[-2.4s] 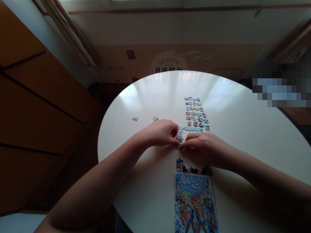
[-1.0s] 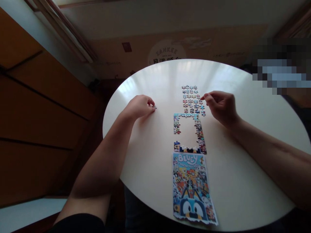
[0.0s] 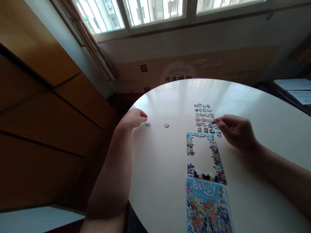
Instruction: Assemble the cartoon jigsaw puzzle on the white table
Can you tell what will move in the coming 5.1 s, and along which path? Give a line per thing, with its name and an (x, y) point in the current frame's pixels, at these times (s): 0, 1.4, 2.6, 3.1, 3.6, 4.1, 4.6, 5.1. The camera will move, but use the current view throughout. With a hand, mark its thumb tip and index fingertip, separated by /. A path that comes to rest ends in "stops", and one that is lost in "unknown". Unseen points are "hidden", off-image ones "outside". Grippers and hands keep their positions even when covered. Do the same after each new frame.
dark multicolored jigsaw edge piece: (148, 124) (202, 132) (199, 131) (199, 133) (196, 137) (181, 147) stops
light multicolored jigsaw edge piece: (167, 126) (167, 126) (167, 126) (167, 126) (167, 126) (167, 125) (167, 126) (188, 130)
left hand: (147, 120)/(147, 119) (199, 133)/(201, 130) (195, 135)/(196, 131) (194, 135)/(196, 134) (162, 118)/(161, 117) (167, 124)/(167, 124) (166, 128)/(167, 127) (187, 129)/(190, 128)
right hand: (216, 121)/(213, 125) (208, 135)/(207, 139) (204, 136)/(204, 136) (204, 137)/(203, 137) (200, 140)/(199, 141) (195, 141)/(194, 142) (209, 135)/(207, 136) (207, 139)/(202, 138)

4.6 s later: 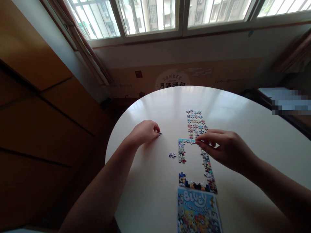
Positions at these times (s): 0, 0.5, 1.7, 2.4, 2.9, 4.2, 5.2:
light multicolored jigsaw edge piece: (159, 134) (180, 139) (191, 148) (190, 154) (184, 164) stops
left hand: (158, 136)/(160, 135) (178, 138)/(181, 136) (191, 147)/(188, 144) (188, 152)/(186, 148) (182, 150)/(175, 148) (180, 157)/(173, 154) (166, 145)/(164, 142)
right hand: (200, 143)/(198, 144) (197, 148)/(193, 147) (197, 153)/(195, 153) (195, 157)/(194, 158) (190, 165)/(188, 168) (189, 167)/(187, 170) (196, 157)/(195, 161)

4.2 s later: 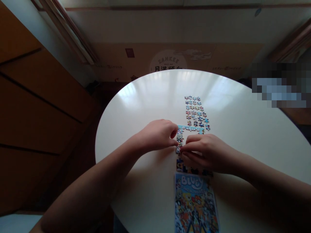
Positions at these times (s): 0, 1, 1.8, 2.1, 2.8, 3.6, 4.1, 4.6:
dark multicolored jigsaw edge piece: (170, 143) (170, 143) (169, 145) (175, 142) (186, 147) (179, 155) (179, 155) (179, 157)
left hand: (177, 144)/(170, 141) (162, 132)/(160, 129) (164, 144)/(165, 145) (170, 144)/(170, 141) (185, 150)/(181, 146) (179, 150)/(171, 147) (179, 151)/(171, 147) (179, 153)/(171, 149)
right hand: (187, 153)/(184, 156) (194, 144)/(192, 147) (193, 146)/(190, 148) (194, 147)/(190, 148) (193, 151)/(189, 154) (188, 157)/(185, 161) (186, 157)/(183, 162) (187, 157)/(187, 162)

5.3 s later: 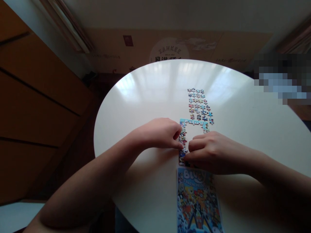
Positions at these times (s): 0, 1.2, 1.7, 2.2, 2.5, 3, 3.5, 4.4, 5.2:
left hand: (182, 148)/(173, 143) (182, 150)/(173, 144) (179, 145)/(170, 141) (179, 149)/(189, 148) (181, 148)/(179, 147) (181, 131)/(169, 128) (168, 104)/(160, 110) (170, 106)/(161, 110) (170, 106)/(161, 110)
right hand: (190, 161)/(189, 163) (193, 156)/(186, 157) (199, 143)/(193, 146) (219, 127)/(215, 131) (211, 131)/(222, 136) (206, 131)/(218, 134) (227, 93)/(230, 107) (214, 114)/(208, 114) (212, 115)/(207, 116)

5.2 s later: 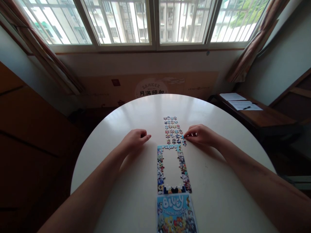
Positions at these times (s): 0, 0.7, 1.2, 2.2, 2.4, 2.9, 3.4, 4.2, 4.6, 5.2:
right hand: (187, 138)/(184, 140) (187, 138)/(184, 138) (187, 134)/(186, 134) (185, 118)/(187, 121) (186, 117)/(184, 119) (184, 122)/(177, 122) (184, 121)/(177, 121) (184, 119)/(180, 118) (184, 121)/(179, 119) (175, 122)/(173, 122)

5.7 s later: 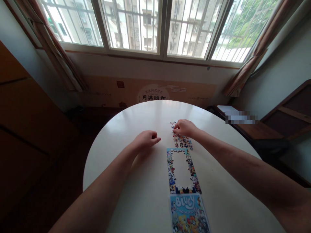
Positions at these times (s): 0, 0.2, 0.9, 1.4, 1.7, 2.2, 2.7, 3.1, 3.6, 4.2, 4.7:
light blue jigsaw piece: (174, 132) (173, 132) (166, 132) (166, 133) (166, 134) (187, 144) (182, 147) (182, 146) (183, 147) stops
left hand: (161, 139)/(155, 143) (161, 140)/(155, 143) (161, 142)/(155, 145) (161, 142)/(155, 145) (162, 141)/(155, 144) (172, 143)/(165, 147) (175, 146)/(174, 150) (180, 148)/(178, 153) (181, 148)/(177, 154) (182, 149)/(178, 155) (185, 147)/(180, 156)
right hand: (175, 131)/(175, 132) (172, 131)/(173, 132) (168, 131)/(168, 129) (166, 134)/(167, 132) (169, 136)/(169, 135) (190, 146)/(188, 145) (185, 149)/(183, 148) (185, 151)/(183, 149) (187, 145)/(184, 144) (187, 153)/(186, 154) (184, 158)/(185, 158)

